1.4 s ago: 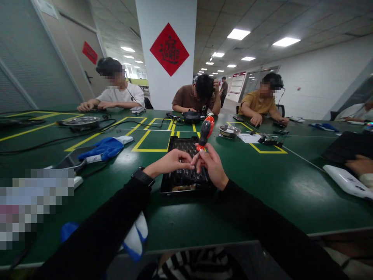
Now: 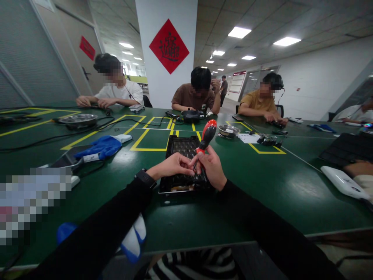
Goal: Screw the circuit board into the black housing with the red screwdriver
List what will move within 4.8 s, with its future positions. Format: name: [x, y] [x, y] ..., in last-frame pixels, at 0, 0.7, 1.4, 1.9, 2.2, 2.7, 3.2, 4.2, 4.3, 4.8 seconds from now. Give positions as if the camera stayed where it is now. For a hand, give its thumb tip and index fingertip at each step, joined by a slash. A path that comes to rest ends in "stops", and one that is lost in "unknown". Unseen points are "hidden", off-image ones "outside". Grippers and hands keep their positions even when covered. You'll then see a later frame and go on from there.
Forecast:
red and black screwdriver: [203, 144] [207, 146] [205, 150] stops

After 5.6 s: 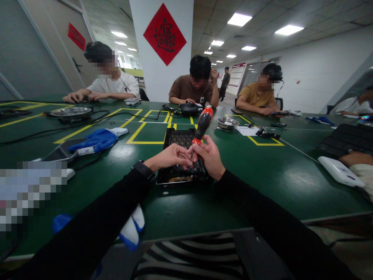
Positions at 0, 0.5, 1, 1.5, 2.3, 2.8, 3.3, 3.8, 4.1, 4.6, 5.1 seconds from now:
red and black screwdriver: [199, 134] [210, 130] [207, 142] [195, 142] [195, 142] [195, 142] [195, 142] [201, 143] [209, 138] [193, 130] [201, 132]
left hand: [192, 166]/[193, 164] [191, 158]/[194, 153] [174, 131]/[174, 152] [167, 128]/[171, 150] [170, 129]/[174, 150] [173, 130]/[175, 151] [174, 130]/[177, 151] [178, 134]/[178, 153] [180, 136]/[176, 154] [195, 165]/[193, 163] [198, 163]/[200, 161]
right hand: [196, 145]/[198, 139] [211, 135]/[207, 134] [208, 146]/[213, 152] [194, 138]/[190, 136] [188, 143]/[189, 143] [192, 174]/[191, 174] [190, 175]/[191, 173] [203, 148]/[208, 152] [207, 139]/[210, 144] [200, 136]/[192, 134] [205, 140]/[197, 136]

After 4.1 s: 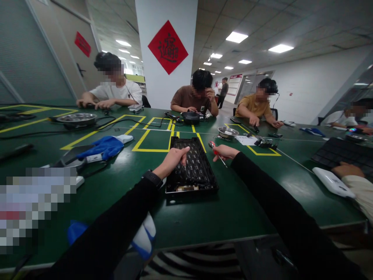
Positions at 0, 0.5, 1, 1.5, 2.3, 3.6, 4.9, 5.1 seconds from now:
red and black screwdriver: [215, 149] [208, 147] [214, 148] [216, 150] [212, 151] [215, 154] [211, 153] [212, 152]
left hand: [189, 147]/[185, 164] [203, 176]/[201, 173] [206, 174]/[207, 172] [205, 179]/[205, 173] [204, 181]/[204, 175] [204, 181]/[204, 177] [204, 180]/[204, 178] [205, 181]/[206, 176]
right hand: [211, 149]/[214, 154] [210, 149]/[201, 146] [214, 153]/[205, 148] [213, 154]/[204, 148] [212, 154]/[204, 153] [211, 157]/[208, 156] [209, 157]/[201, 153] [209, 159]/[204, 155]

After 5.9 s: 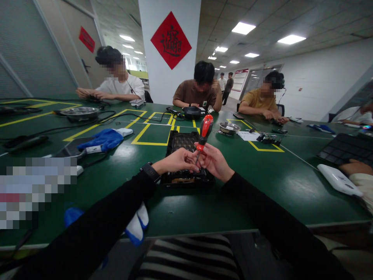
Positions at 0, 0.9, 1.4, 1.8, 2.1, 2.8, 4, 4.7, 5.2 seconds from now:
red and black screwdriver: [202, 141] [204, 142] [203, 139] [204, 140] [202, 139] [203, 141] [202, 139] [203, 140] [211, 137]
left hand: [199, 172]/[201, 169] [199, 170]/[201, 168] [199, 169]/[198, 170] [199, 170]/[201, 168] [199, 169]/[199, 169] [199, 169]/[203, 166] [199, 168]/[199, 169] [199, 168]/[200, 169] [199, 157]/[199, 161]
right hand: [204, 149]/[197, 145] [202, 152]/[202, 145] [204, 149]/[199, 143] [206, 147]/[198, 141] [203, 149]/[199, 146] [202, 153]/[201, 145] [204, 149]/[199, 145] [204, 149]/[199, 145] [204, 148]/[206, 140]

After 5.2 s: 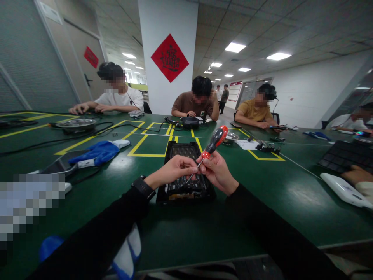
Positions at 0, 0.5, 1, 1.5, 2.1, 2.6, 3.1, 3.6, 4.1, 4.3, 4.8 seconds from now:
red and black screwdriver: [210, 149] [164, 130] [159, 152] stops
black rectangular housing: [185, 170] [185, 170] [183, 168] [194, 173] [255, 175] [269, 172] stops
left hand: [198, 171]/[198, 174] [161, 143]/[165, 147] [157, 160]/[156, 163] [162, 161]/[159, 166] [163, 161]/[159, 167] stops
right hand: [204, 160]/[205, 152] [210, 156]/[211, 161] [204, 164]/[204, 170] [217, 167]/[216, 174] [271, 172]/[270, 176] [285, 170]/[282, 173] [280, 189]/[280, 187] [278, 192]/[278, 190] [280, 193]/[280, 192] [280, 194]/[279, 191] [278, 174]/[274, 171]

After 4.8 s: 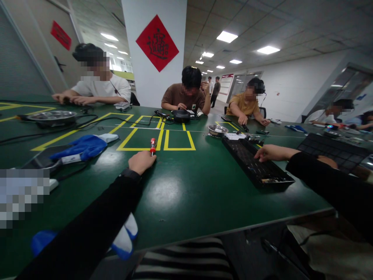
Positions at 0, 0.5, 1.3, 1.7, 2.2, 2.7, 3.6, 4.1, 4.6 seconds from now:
red and black screwdriver: [153, 148] [153, 148] [152, 148] [152, 148] [153, 148] [152, 147] [153, 148] [149, 147] [156, 133]
black rectangular housing: [252, 159] [252, 159] [252, 159] [252, 159] [252, 159] [252, 159] [253, 161] [232, 166] [182, 169]
small brown circuit board: [271, 180] [270, 179] [244, 145] stops
left hand: [157, 155]/[151, 161] [156, 156]/[152, 161] [157, 156]/[151, 161] [157, 156]/[151, 160] [157, 156]/[151, 160] [157, 155]/[151, 160] [157, 155]/[151, 160] [152, 152]/[151, 157] [157, 143]/[157, 149]
right hand: [259, 163]/[257, 160] [271, 175]/[271, 175] [269, 177]/[269, 175] [271, 176]/[267, 173] [269, 175]/[267, 174] [274, 176]/[274, 176] [268, 159]/[267, 158] [249, 167]/[250, 170] [196, 151]/[196, 149]

